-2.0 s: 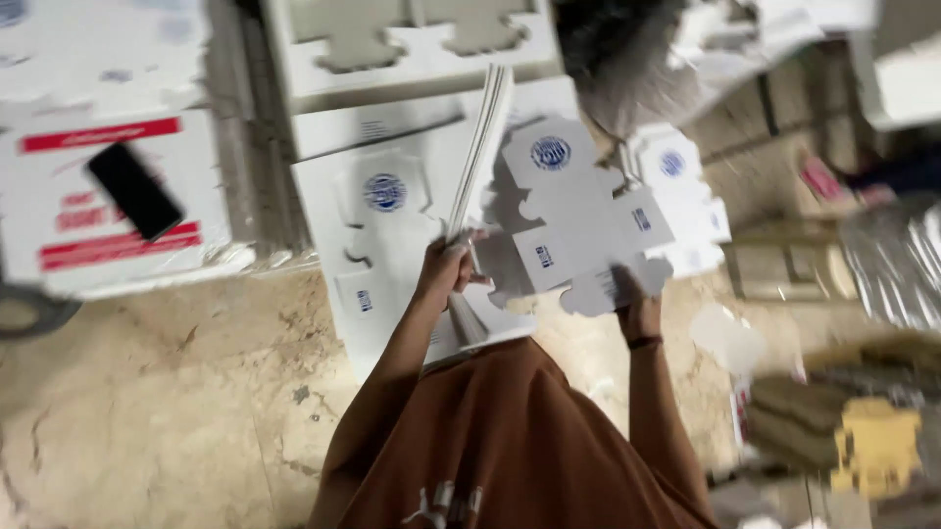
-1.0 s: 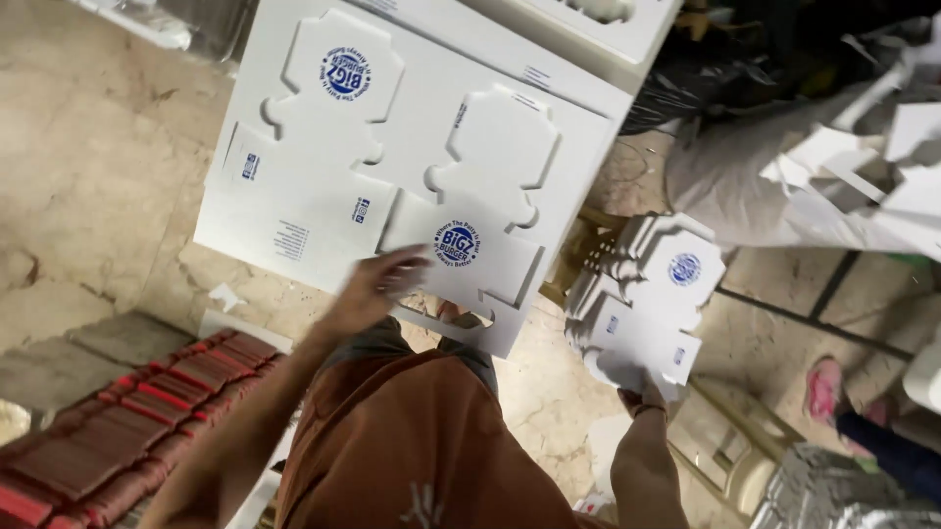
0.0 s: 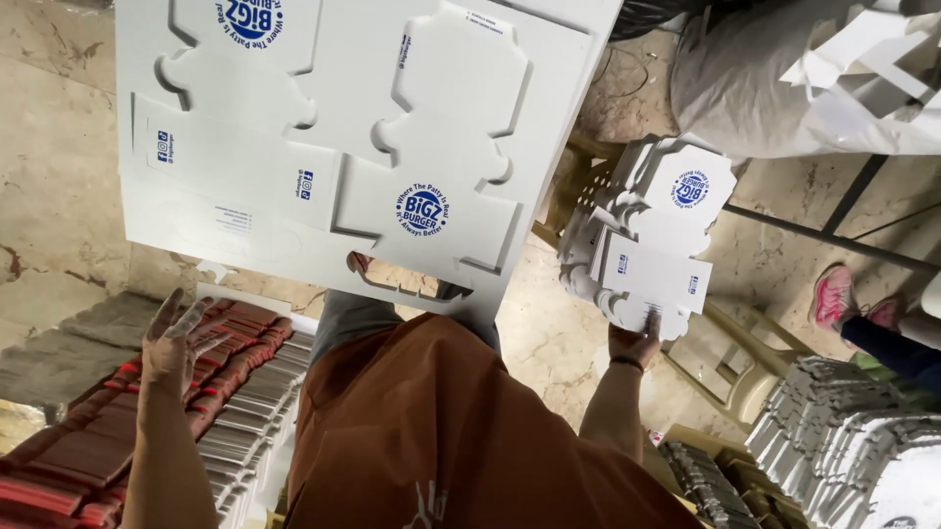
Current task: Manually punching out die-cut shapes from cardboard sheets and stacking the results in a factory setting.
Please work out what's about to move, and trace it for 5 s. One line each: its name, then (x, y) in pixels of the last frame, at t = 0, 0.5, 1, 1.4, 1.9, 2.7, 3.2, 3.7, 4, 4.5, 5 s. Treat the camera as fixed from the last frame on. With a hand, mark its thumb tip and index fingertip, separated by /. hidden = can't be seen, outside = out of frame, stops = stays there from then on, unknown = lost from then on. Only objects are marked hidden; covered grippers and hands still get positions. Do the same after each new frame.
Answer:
bunch of white Bigz Burger box cutouts: (668, 242) (732, 285) (656, 234) (635, 238) stops
bunch of white Bigz Burger box cutouts: (240, 118) (240, 118) (240, 118) (240, 118) (240, 118) (257, 102) (262, 95) (266, 116) (274, 118) (253, 120) (257, 125)
bunch of white die-cut cardboard sheets with punched holes: (347, 132) (347, 132) (347, 132) (347, 132) (391, 145) (403, 133) (399, 120) (395, 146) (402, 149) (384, 181) (368, 200)
left hand: (199, 306)/(181, 288) (176, 307)/(158, 291) (166, 308)/(146, 293) (173, 256)/(141, 249) (154, 218)/(148, 194) (301, 202)/(238, 104) (284, 198)/(248, 109) (313, 241)/(259, 141) (300, 231)/(265, 148) (180, 184)/(250, 150) (166, 174)/(249, 156)
right hand: (653, 309)/(648, 298) (722, 342)/(730, 332) (628, 292)/(625, 284) (615, 288)/(600, 327) (457, 306)/(444, 288) (311, 251)/(330, 238) (321, 254)/(324, 241) (316, 259)/(338, 250) (330, 267)/(341, 253) (227, 230)/(249, 224) (149, 223)/(149, 229)

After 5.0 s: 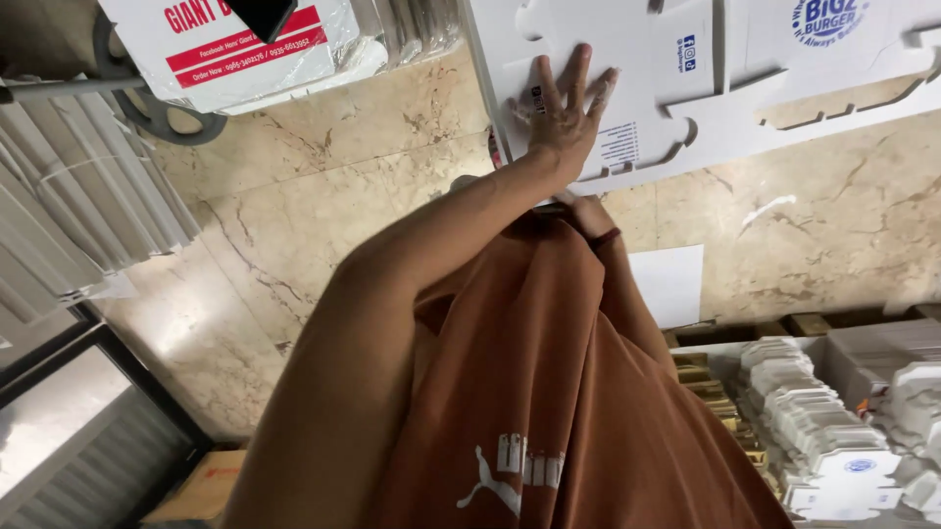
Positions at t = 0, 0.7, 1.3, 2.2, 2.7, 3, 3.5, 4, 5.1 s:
bunch of white Bigz Burger box cutouts: (595, 44) (603, 19) (612, 29) (611, 61) (598, 50) (573, 87) (577, 285) (816, 330) outside
bunch of white die-cut cardboard sheets with punched holes: (713, 59) outside outside outside outside outside outside outside outside
left hand: (546, 139)/(610, 75) (600, 126)/(617, 71) (505, 80)/(528, 25) outside unknown
right hand: (551, 190)/(540, 201) (575, 185)/(548, 186) (599, 181)/(566, 219) (631, 143)/(612, 129) (614, 138)/(613, 135) (583, 152)/(591, 144) (641, 318)/(646, 323) (853, 332)/(843, 342) outside

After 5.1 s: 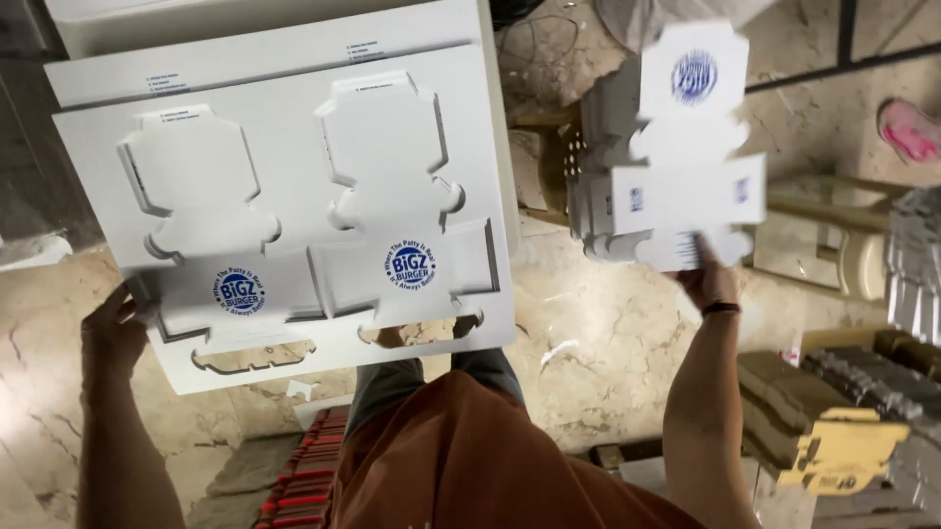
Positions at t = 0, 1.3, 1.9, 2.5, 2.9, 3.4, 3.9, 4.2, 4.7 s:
bunch of white Bigz Burger box cutouts: (688, 151) (642, 159) stops
bunch of white die-cut cardboard sheets with punched holes: (294, 213) (345, 198) (334, 210) (323, 216) (334, 220) (354, 219) (338, 223) (340, 220) (319, 256)
left hand: (150, 311)/(140, 278) (147, 272)/(130, 235) (175, 227)/(99, 186) (156, 241)/(91, 192) (165, 237)/(101, 194) (198, 237)/(106, 196) (189, 238)/(97, 203) (134, 267)/(130, 249) (118, 297)/(126, 281)
right hand: (696, 236)/(686, 235) (479, 209)/(510, 193) (466, 196)/(514, 187) (474, 214)/(506, 213) (483, 244)/(512, 239) (521, 249)/(536, 225) (494, 219)/(523, 222) (505, 219)/(518, 232) (484, 246)/(497, 251)

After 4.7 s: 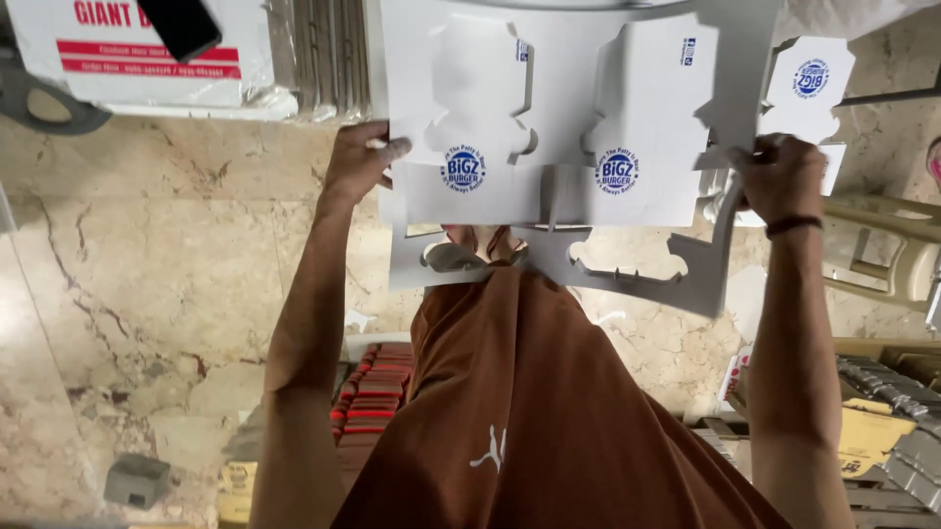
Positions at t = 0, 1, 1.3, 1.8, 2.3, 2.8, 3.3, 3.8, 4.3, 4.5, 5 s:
bunch of white die-cut cardboard sheets with punched holes: (563, 140) outside outside outside outside outside outside stops
bunch of unpunched white Bigz Burger sheets: hidden (545, 120) (545, 120) (545, 120) (545, 120) (545, 120) (545, 120) (534, 82) (539, 76) (549, 78) (549, 73)
left hand: (408, 138)/(407, 128) outside outside outside outside outside outside (390, 173)/(380, 155) (388, 171)/(382, 161) (392, 171)/(382, 163) (382, 161)/(364, 138)
right hand: (736, 144)/(743, 151) outside outside outside outside outside outside (678, 182)/(685, 184) (690, 181)/(692, 183) (696, 159)/(695, 165) (662, 219)/(669, 187)

